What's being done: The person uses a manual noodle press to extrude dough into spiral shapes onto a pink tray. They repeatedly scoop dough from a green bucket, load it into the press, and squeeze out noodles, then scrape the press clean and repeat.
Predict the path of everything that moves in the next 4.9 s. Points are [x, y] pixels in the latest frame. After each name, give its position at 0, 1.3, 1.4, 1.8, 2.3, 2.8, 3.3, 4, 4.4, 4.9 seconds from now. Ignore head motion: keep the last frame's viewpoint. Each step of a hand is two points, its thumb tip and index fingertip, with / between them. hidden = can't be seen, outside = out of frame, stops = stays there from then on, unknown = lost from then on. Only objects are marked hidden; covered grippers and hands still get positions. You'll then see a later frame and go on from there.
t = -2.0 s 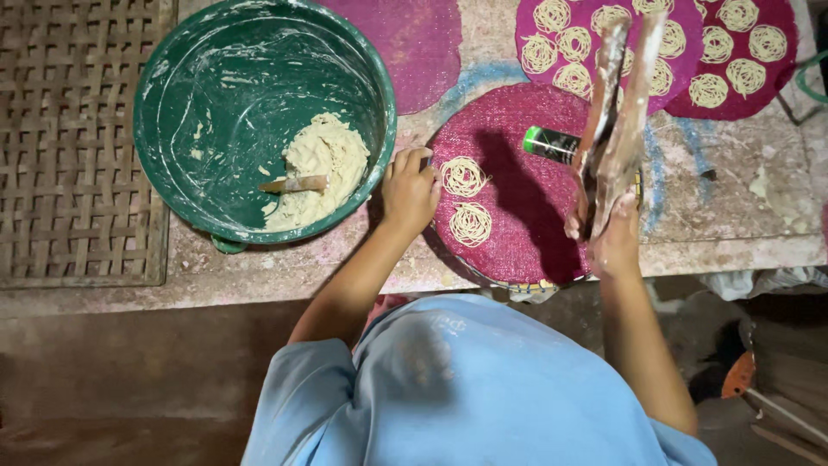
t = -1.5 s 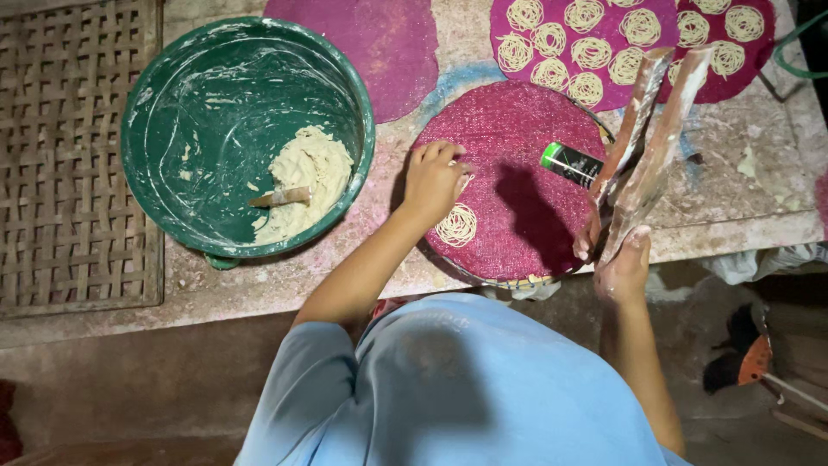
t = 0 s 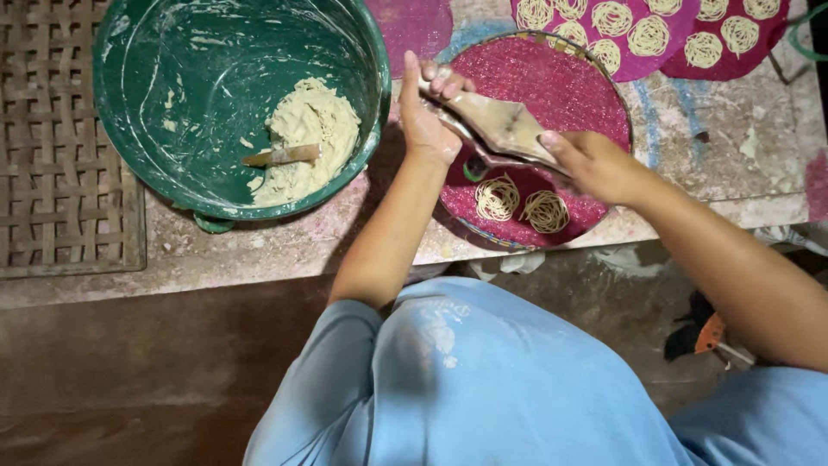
wooden noodle press: [498, 129] [500, 97] [499, 94] [521, 75] [377, 209] [202, 149] [254, 118] [230, 128] [206, 139] [159, 115]
left hand: [406, 55]/[427, 81] [431, 87]/[465, 104] [434, 83]/[464, 107] [450, 175]/[440, 116] [370, 199]/[379, 159] [185, 171]/[206, 148] [242, 167]/[263, 159] [220, 177]/[235, 170] [190, 189]/[208, 187] [159, 169]/[173, 148]
right hand: [549, 135]/[552, 170] [548, 108]/[544, 131] [545, 105]/[540, 129] [553, 111]/[547, 121] [419, 180]/[427, 137] [338, 176]/[343, 146] [258, 86]/[216, 37] [238, 99]/[167, 68] [317, 165]/[309, 147] [237, 181]/[200, 147]

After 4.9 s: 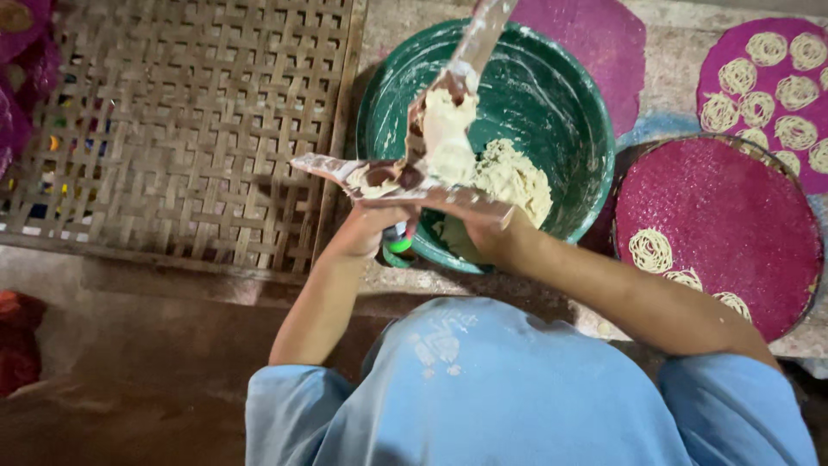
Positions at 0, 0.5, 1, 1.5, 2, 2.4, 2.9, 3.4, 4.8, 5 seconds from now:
wooden noodle press: [414, 168] [417, 186] [416, 196] [415, 195] [423, 177] [442, 200] [437, 185] [469, 176] [425, 115] [439, 105]
small wooden spatula: hidden hidden [548, 185] [537, 201] [530, 178] [540, 213] [510, 262] [558, 181] [523, 136] [483, 162]
left hand: [400, 216]/[412, 198] [439, 210]/[431, 190] [440, 205]/[426, 180] [442, 206]/[429, 183] [447, 185]/[433, 163] [469, 205]/[457, 185] [470, 195]/[457, 174] [472, 212]/[474, 144] [448, 137]/[431, 96] [456, 124]/[421, 70]
right hand: [455, 236]/[434, 200] [489, 217]/[474, 199] [493, 223]/[480, 201] [439, 263]/[425, 247] [542, 195]/[540, 165] [558, 230]/[554, 222] [529, 273]/[521, 265] [591, 187]/[583, 175] [570, 165]/[573, 144] [500, 193]/[494, 150]

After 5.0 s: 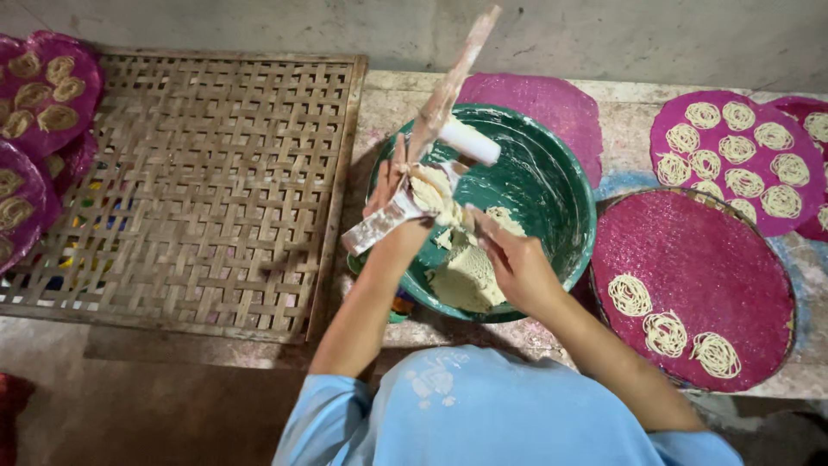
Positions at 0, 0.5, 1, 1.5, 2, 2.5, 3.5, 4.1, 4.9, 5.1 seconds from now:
wooden noodle press: [424, 175] [431, 165] [570, 257] [658, 376] [775, 312] outside [744, 302] [710, 272] [696, 255] [685, 255]
small wooden spatula: [466, 220] [480, 230] [481, 246] [481, 261] stops
left hand: [440, 190]/[408, 148] [445, 187]/[426, 136] [511, 291]/[518, 281] [642, 390]/[652, 352] [729, 340]/[729, 280] [611, 213]/[592, 191] [648, 209]/[711, 201] [616, 198]/[637, 207] [599, 214]/[624, 237] [602, 263]/[604, 251]
right hand: [482, 246]/[474, 209] [495, 249]/[488, 224] [685, 244]/[613, 190] [731, 419]/[782, 390] outside/[763, 344] outside [803, 336]/[744, 373] [757, 300]/[751, 343] [757, 289]/[740, 313] [741, 291]/[727, 312]

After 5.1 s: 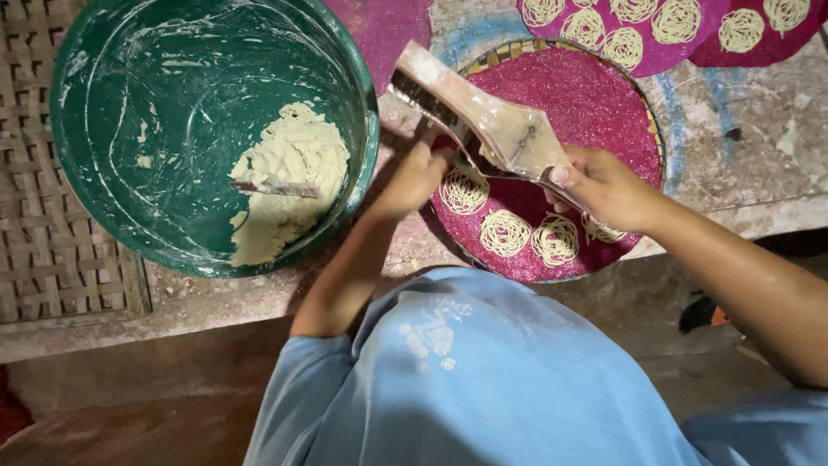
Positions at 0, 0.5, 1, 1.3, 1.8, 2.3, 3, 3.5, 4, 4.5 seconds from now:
wooden noodle press: [505, 133] [521, 145] [516, 93] [503, 85] [522, 65] [556, 52] [568, 51] [573, 37] [580, 18] [618, 63]
left hand: [440, 151]/[448, 132] [385, 62]/[455, 39] [388, 13]/[423, 31] [372, 1]/[412, 14] [434, 5]/[472, 37] [450, 90]/[448, 59] outside outside outside/[521, 35] outside
right hand: [554, 171]/[554, 193] [582, 161]/[567, 209] [569, 109]/[575, 151] [555, 103]/[558, 144] [570, 89]/[575, 117] [613, 83]/[588, 124] [618, 67]/[616, 104] [625, 52]/[626, 85] [629, 45]/[616, 69] [666, 88]/[641, 131]

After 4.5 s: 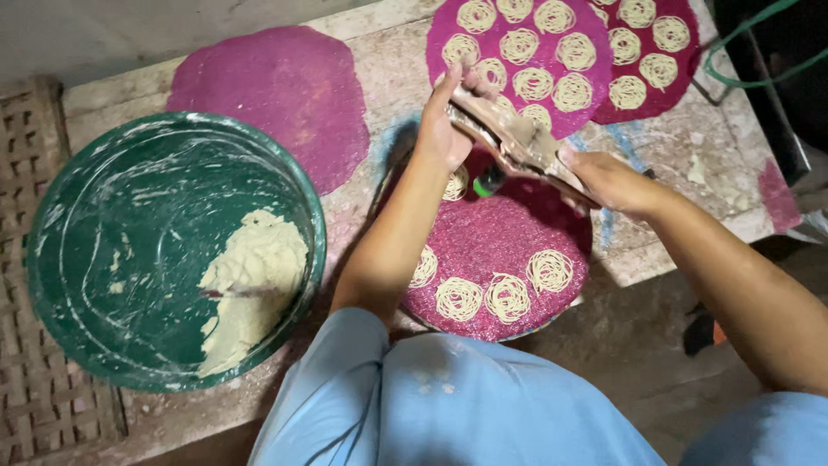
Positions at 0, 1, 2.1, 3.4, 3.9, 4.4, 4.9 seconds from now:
wooden noodle press: [520, 142] [528, 115] [587, 97] [115, 336] [73, 317] [81, 323] [95, 294]
small wooden spatula: [243, 293] [243, 293] [243, 293] hidden hidden hidden [209, 316]
left hand: [450, 74]/[460, 74] [467, 49]/[469, 75] [497, 143]/[508, 101] [133, 383]/[160, 368] [108, 323]/[52, 305] [114, 317]/[50, 300] [126, 294]/[65, 261]
right hand: [566, 156]/[559, 191] [578, 126]/[580, 138] [616, 137]/[607, 150] [173, 243]/[122, 246] [250, 271]/[226, 259] [286, 291]/[291, 285] [216, 327]/[213, 311]

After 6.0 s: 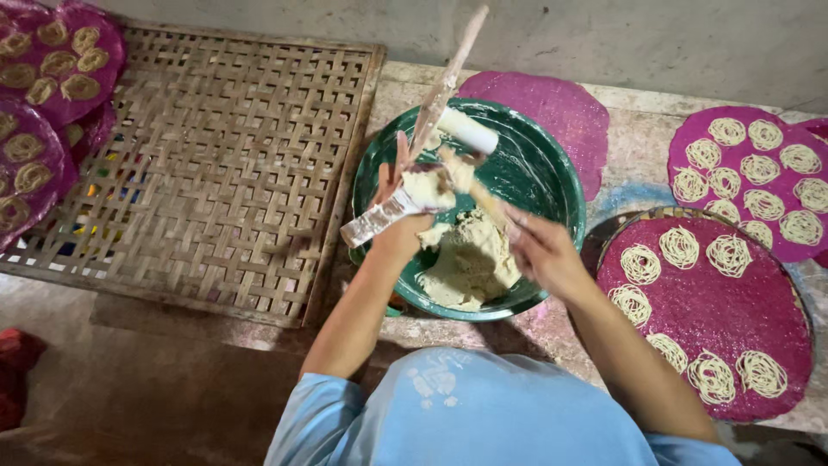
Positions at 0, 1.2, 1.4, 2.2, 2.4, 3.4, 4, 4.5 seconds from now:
wooden noodle press: [424, 171] [451, 208] [446, 212] [444, 208] [434, 217] [621, 293] [784, 337] [817, 331]
small wooden spatula: [481, 197] [466, 224] [464, 231] [469, 229] [475, 234] [453, 275] stops
left hand: [444, 200]/[443, 150] [461, 249]/[471, 226] [442, 242]/[453, 199] [437, 232]/[430, 177] [441, 236]/[448, 205] [558, 332]/[580, 312] [738, 365]/[744, 347] [741, 251]/[794, 212]
right hand: [506, 235]/[492, 212] [507, 232]/[502, 225] [512, 245]/[498, 235] [491, 241]/[493, 238] [525, 247]/[502, 234] [753, 284]/[690, 226] outside outside/[801, 405]

